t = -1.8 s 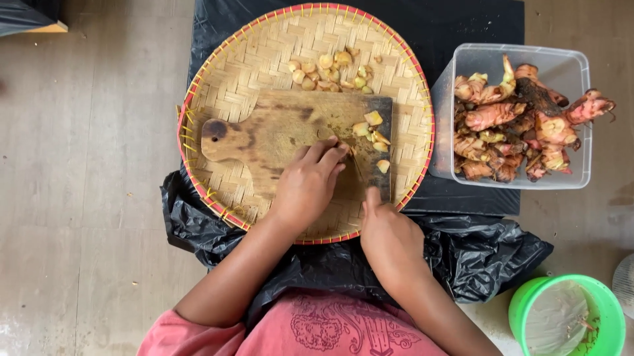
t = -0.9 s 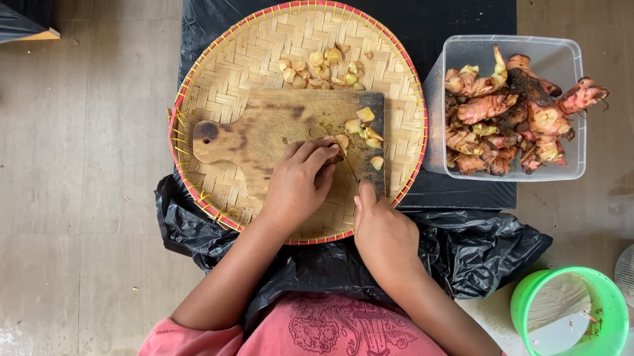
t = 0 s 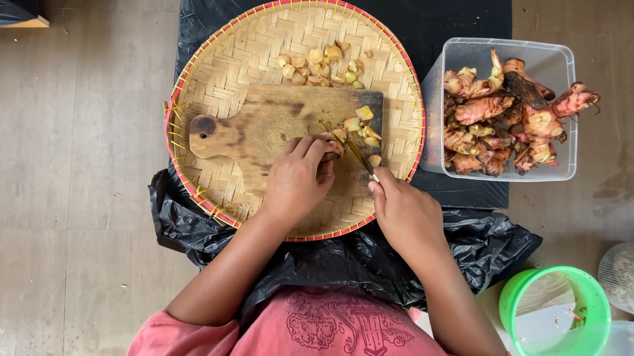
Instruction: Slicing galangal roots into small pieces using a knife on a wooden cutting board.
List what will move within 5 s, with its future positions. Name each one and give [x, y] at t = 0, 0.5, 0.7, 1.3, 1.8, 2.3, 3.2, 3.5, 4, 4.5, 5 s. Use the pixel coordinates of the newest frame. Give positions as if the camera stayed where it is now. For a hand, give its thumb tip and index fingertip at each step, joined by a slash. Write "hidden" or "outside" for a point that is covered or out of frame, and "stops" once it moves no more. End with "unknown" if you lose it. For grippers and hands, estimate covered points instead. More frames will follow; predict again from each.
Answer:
small knife with wooden handle: [371, 173] [358, 179] [354, 175] [344, 154] [350, 165] [364, 183] [354, 173] [353, 177] [360, 179] [359, 185] [355, 179]
left hand: [326, 167]/[329, 150] [330, 165]/[335, 147] [330, 164]/[336, 147] [331, 165]/[335, 146] [332, 162]/[334, 145] [331, 165]/[334, 147] [332, 164]/[333, 146] [331, 163]/[331, 146] [326, 163]/[330, 130] [334, 169]/[336, 140] [333, 170]/[332, 149]
right hand: [374, 187]/[376, 178] [360, 195]/[364, 181] [354, 194]/[361, 183] [347, 176]/[353, 168] [350, 183]/[359, 178] [367, 198]/[372, 193] [356, 191]/[362, 176] [356, 199]/[364, 184] [359, 192]/[365, 182] [359, 203]/[366, 193] [354, 195]/[361, 188]

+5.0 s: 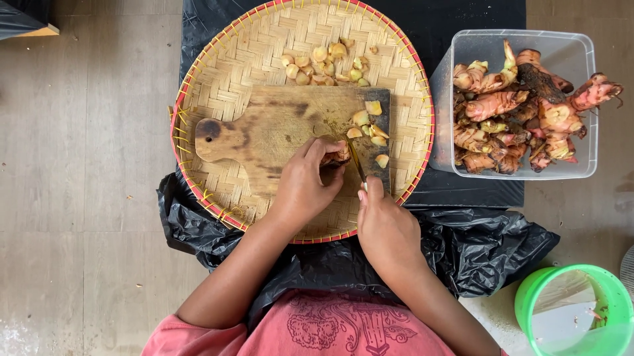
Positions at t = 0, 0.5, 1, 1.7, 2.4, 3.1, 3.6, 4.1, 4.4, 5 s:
small knife with wooden handle: [363, 180] [354, 162] [380, 177] [366, 181] [356, 160] [353, 156] [359, 171] [358, 173] [370, 192] [367, 181]
right hand: [362, 196]/[369, 189] [355, 181]/[361, 174] [382, 193]/[385, 186] [364, 196]/[371, 185] [357, 178]/[363, 173] [355, 175]/[361, 169] [360, 188]/[368, 180] [358, 192]/[365, 185] [372, 210]/[380, 200] [365, 194]/[371, 186]

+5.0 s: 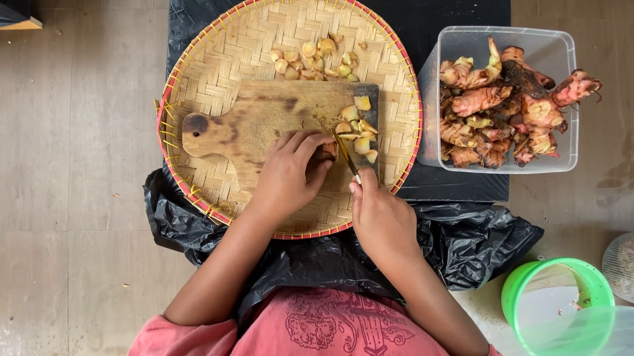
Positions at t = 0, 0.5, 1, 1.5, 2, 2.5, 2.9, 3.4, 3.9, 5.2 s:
small knife with wooden handle: [356, 174] [352, 181] [349, 172] [350, 167] [340, 160] [358, 179] [348, 174] [338, 150] [332, 141] [372, 176]
left hand: [328, 166]/[331, 139] [325, 161]/[327, 145] [324, 156]/[326, 141] [322, 156]/[326, 139] [326, 158]/[328, 141] [326, 157]/[325, 139] [327, 157]/[327, 140] [320, 154]/[322, 135] [322, 156]/[321, 137] [316, 168]/[328, 144]
right hand: [354, 187]/[360, 180] [351, 197]/[358, 187] [350, 191]/[358, 187] [351, 182]/[358, 178] [340, 178]/[348, 169] [360, 196]/[368, 187] [346, 191]/[356, 183] [336, 170]/[346, 160] [334, 164]/[340, 156] [372, 189]/[377, 180]

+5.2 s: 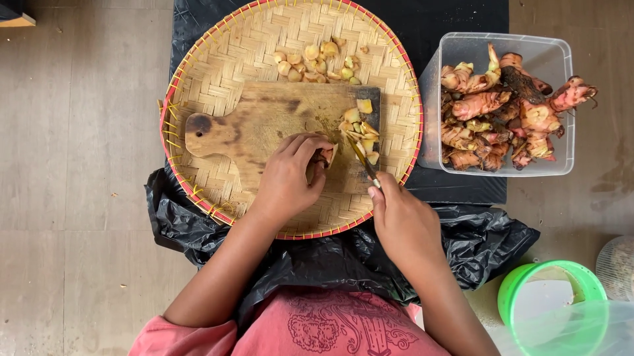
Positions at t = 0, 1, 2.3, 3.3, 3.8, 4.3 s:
small knife with wooden handle: [373, 178] [346, 170] [350, 175] [344, 168] [356, 177] [347, 177]
right hand: [373, 191]/[378, 182] [347, 188]/[357, 178] [350, 191]/[360, 184] [346, 182]/[354, 176] [357, 193]/[362, 184] [345, 193]/[357, 188]

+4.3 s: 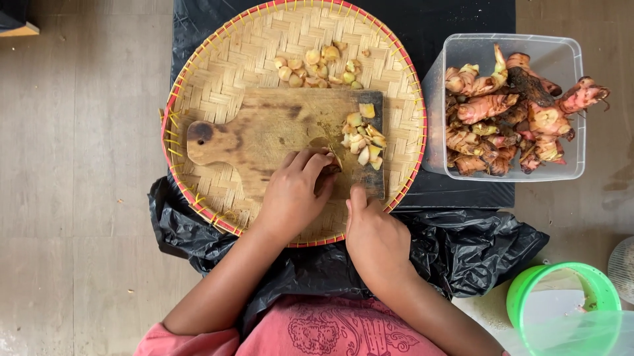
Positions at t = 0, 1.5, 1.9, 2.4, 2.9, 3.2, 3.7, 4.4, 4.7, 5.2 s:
small knife with wooden handle: [350, 185] [357, 175] [361, 191] [353, 176] [358, 185] [357, 181] [368, 189] [361, 182] [374, 191] [358, 190]
galangal root piece: [331, 165] [338, 163] [339, 161] [340, 161] [340, 160] [338, 157] [336, 155] [337, 155] [326, 158] [295, 156]
left hand: [332, 180]/[330, 162] [344, 170]/[344, 154] [339, 168]/[342, 158] [340, 167]/[341, 152] [338, 171]/[339, 156] [340, 168]/[337, 153] [337, 172]/[336, 157] [339, 171]/[336, 156] [329, 175]/[328, 156] [292, 173]/[296, 147]
right hand: [348, 202]/[360, 196] [360, 190]/[368, 181] [362, 207]/[372, 202] [357, 191]/[365, 181] [360, 205]/[369, 193] [358, 202]/[367, 184] [372, 208]/[378, 200] [365, 200]/[371, 192] [380, 211]/[384, 202] [355, 202]/[355, 182]

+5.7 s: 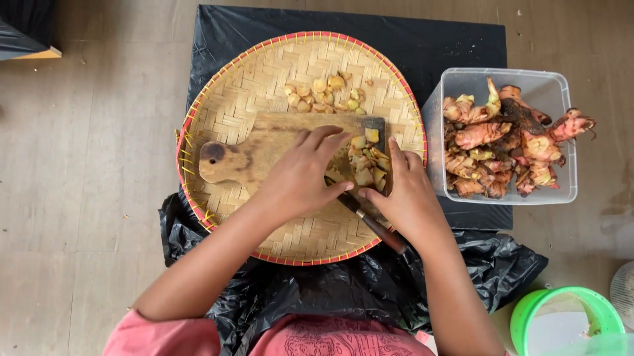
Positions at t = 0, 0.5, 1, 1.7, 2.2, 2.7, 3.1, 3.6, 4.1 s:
handful of galangal slices: [368, 162] [374, 141] [350, 91] [317, 76] [309, 72] [318, 79] [329, 82] [334, 85] [317, 83]
single pale galangal slice: [380, 185] [380, 185] [380, 185] [380, 185] [380, 185] [380, 185] [380, 171] hidden hidden
left hand: [347, 186]/[350, 135] [366, 151]/[373, 115] [340, 104]/[345, 82] [307, 67]/[289, 80] [300, 67]/[292, 69] [288, 85]/[286, 66] [306, 87]/[310, 74] [310, 97]/[325, 81] [283, 81]/[300, 69]
right hand: [364, 193]/[394, 139] [379, 159]/[392, 122] [349, 101]/[356, 81] [331, 64]/[317, 42] [311, 78]/[312, 60] [347, 89]/[339, 73] [374, 177]/[373, 168] [369, 122]/[356, 114] [363, 97]/[326, 69]

